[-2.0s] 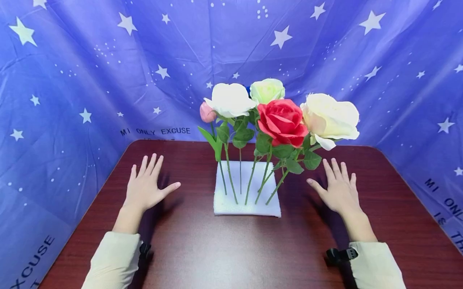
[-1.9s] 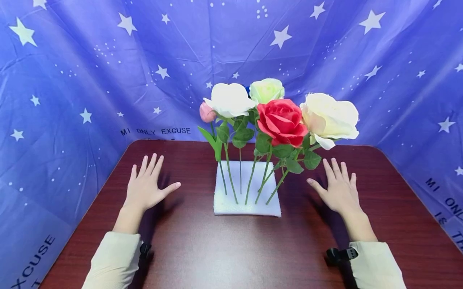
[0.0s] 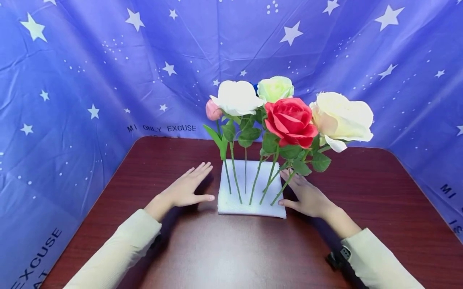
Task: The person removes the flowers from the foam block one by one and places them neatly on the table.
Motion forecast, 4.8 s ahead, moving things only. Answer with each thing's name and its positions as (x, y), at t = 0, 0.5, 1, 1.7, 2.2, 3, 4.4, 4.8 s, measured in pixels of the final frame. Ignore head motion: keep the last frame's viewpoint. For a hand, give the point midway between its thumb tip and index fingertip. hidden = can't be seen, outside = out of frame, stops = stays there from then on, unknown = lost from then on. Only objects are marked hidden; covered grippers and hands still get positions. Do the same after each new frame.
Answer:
white foam block with flowers: (251, 188) (251, 188) (252, 188) (252, 189) (259, 189) (279, 185) (292, 180) (293, 180)
pink tulip: (222, 144) (222, 144) (223, 145) (222, 145) (232, 145) (256, 142) (272, 139) (273, 139)
white rose: (231, 140) (231, 140) (231, 140) (231, 141) (242, 141) (271, 137) (290, 133) (290, 133)
left hand: (216, 182) (225, 189) (231, 193) (234, 195) (243, 193) unknown
right hand: (284, 188) (279, 193) (273, 196) (270, 197) (278, 196) (299, 194) (313, 189) (313, 189)

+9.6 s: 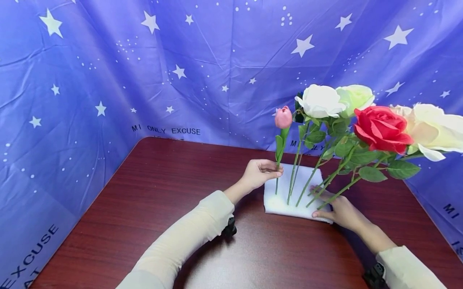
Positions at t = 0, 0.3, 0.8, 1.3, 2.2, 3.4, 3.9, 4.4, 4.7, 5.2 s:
pink tulip: (280, 150) (275, 150) (273, 150) (271, 148) (269, 145) (238, 148) (222, 159) (197, 165) (186, 164) (177, 162)
left hand: (286, 171) (284, 172) (282, 170) (281, 166) (280, 162) (246, 162) (226, 175) (201, 179) (191, 178) (181, 175)

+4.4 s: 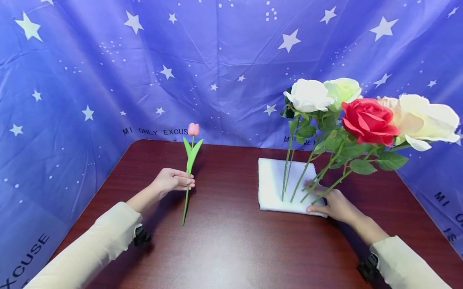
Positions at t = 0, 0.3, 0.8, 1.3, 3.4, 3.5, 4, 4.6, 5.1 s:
pink tulip: (190, 166) (179, 165) (169, 164) (160, 163) (154, 167) stops
left hand: (194, 180) (184, 179) (174, 176) (163, 175) (154, 176) (154, 176) (155, 176) (153, 174) (182, 164)

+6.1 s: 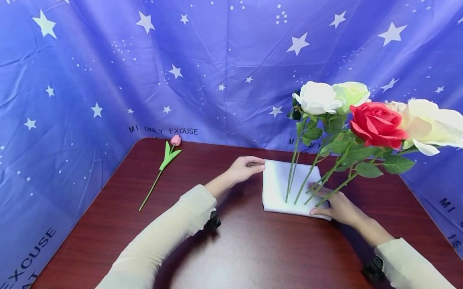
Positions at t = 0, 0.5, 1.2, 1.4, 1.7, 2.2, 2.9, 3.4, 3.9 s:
white rose: (298, 140) (298, 140) (297, 140) (298, 140) (293, 140) (288, 141) (287, 145) (289, 146) (280, 143)
left hand: (269, 165) (293, 174) (295, 178) (296, 178) (294, 176) (293, 175) (294, 175) (294, 176) (290, 172)

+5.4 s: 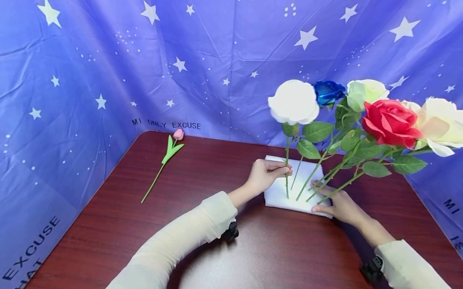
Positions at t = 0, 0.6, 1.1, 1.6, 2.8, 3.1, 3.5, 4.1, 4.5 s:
white rose: (288, 139) (277, 138) (285, 129) (260, 128) (203, 138) (191, 136) (184, 134) (181, 136) (180, 151)
left hand: (294, 168) (290, 166) (290, 161) (269, 155) (208, 157) (196, 155) (189, 153) (183, 152) (180, 164)

